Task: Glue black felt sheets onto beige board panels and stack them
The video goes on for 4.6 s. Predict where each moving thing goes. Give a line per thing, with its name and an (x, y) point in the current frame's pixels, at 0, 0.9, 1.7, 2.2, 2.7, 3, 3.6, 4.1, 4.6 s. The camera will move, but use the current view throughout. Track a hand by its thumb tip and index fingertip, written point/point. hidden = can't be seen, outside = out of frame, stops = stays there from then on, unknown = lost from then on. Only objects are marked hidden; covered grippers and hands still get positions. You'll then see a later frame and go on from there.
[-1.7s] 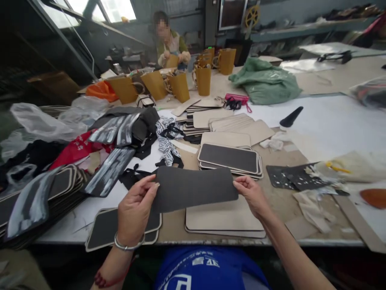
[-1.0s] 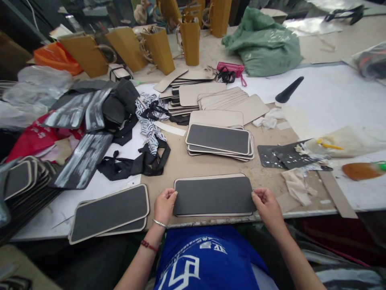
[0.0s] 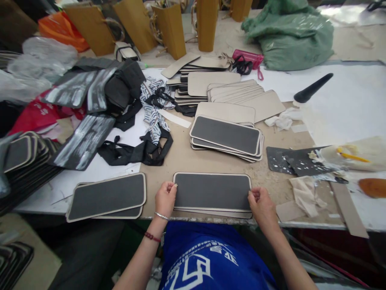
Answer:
left hand: (177, 185)/(176, 187) (176, 186)/(174, 184) (174, 187)/(173, 184) (174, 188)/(173, 184) (175, 187)/(174, 183) (175, 187)/(172, 183) (214, 197)/(213, 179) (204, 195)/(205, 178) (204, 194)/(204, 177)
right hand: (250, 194)/(253, 193) (250, 193)/(252, 193) (249, 193)/(252, 194) (249, 194)/(252, 194) (250, 194)/(252, 194) (250, 193)/(251, 194) (248, 194)/(252, 194) (233, 188)/(235, 181) (227, 188)/(230, 171)

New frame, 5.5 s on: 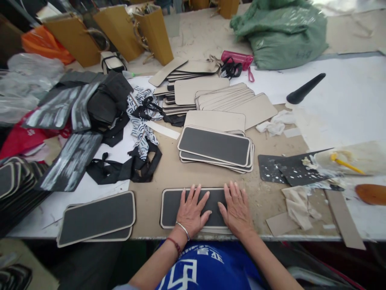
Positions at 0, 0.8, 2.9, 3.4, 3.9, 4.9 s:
black felt sheet: (208, 207) (209, 202) (207, 140) stops
beige board panel: (205, 208) (203, 209) (212, 141) stops
black felt sheet: (81, 106) (81, 106) (81, 106) (81, 106) (43, 105) (143, 208)
left hand: (209, 212)/(209, 193) (167, 213)/(162, 200) (112, 168)/(117, 174) (76, 126)/(78, 127) (52, 109)/(40, 111) outside/(107, 256)
right hand: (222, 202)/(225, 185) (236, 207)/(240, 202) unknown

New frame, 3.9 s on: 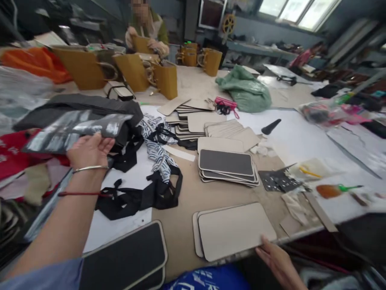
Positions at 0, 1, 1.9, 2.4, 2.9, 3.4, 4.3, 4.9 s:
black felt sheet: (78, 131) (251, 215) (244, 182) (257, 185) (238, 221) (236, 222) stops
left hand: (102, 136)/(95, 138) (307, 247)/(280, 236) (207, 222)/(218, 228) (206, 230)/(199, 230) (209, 227)/(206, 231) (209, 226)/(203, 232) (204, 229)/(203, 235) (202, 227)/(204, 234)

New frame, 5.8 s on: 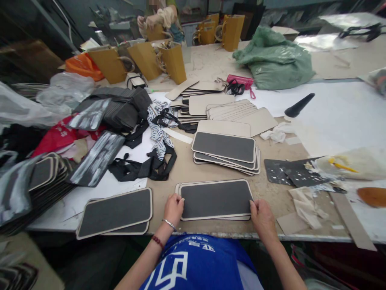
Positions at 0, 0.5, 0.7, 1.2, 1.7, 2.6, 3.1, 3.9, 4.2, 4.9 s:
left hand: (181, 199)/(181, 203) (180, 200)/(180, 204) (180, 199)/(180, 204) (181, 199)/(181, 204) (181, 199)/(180, 204) (181, 199)/(181, 203) (180, 200)/(180, 204) (180, 200)/(179, 204) (179, 201)/(180, 202) (200, 199)/(197, 184)
right hand: (250, 201)/(253, 209) (249, 202)/(253, 209) (248, 201)/(253, 209) (251, 200)/(253, 208) (251, 200)/(252, 208) (251, 201)/(254, 209) (249, 202)/(253, 208) (249, 202)/(253, 208) (250, 201)/(253, 209) (231, 198)/(236, 186)

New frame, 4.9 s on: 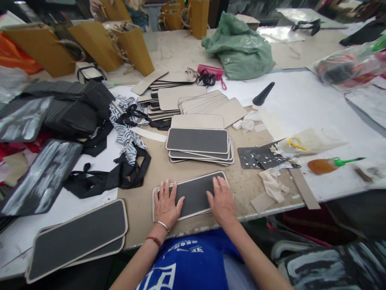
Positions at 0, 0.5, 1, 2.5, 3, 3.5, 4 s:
black felt sheet: (193, 196) (191, 195) (193, 194) (195, 195) (195, 195) (196, 195) (201, 197)
left hand: (180, 198)/(175, 184) (180, 198)/(175, 184) (180, 198)/(176, 183) (181, 197)/(175, 183) (181, 197)/(175, 182) (181, 198)/(176, 183) (144, 208)/(144, 198)
right hand: (209, 192)/(213, 179) (188, 198)/(190, 179) (204, 190)/(206, 172) (222, 171)/(213, 177) (226, 170)/(218, 169) (227, 179)/(227, 177) (222, 189)/(223, 187)

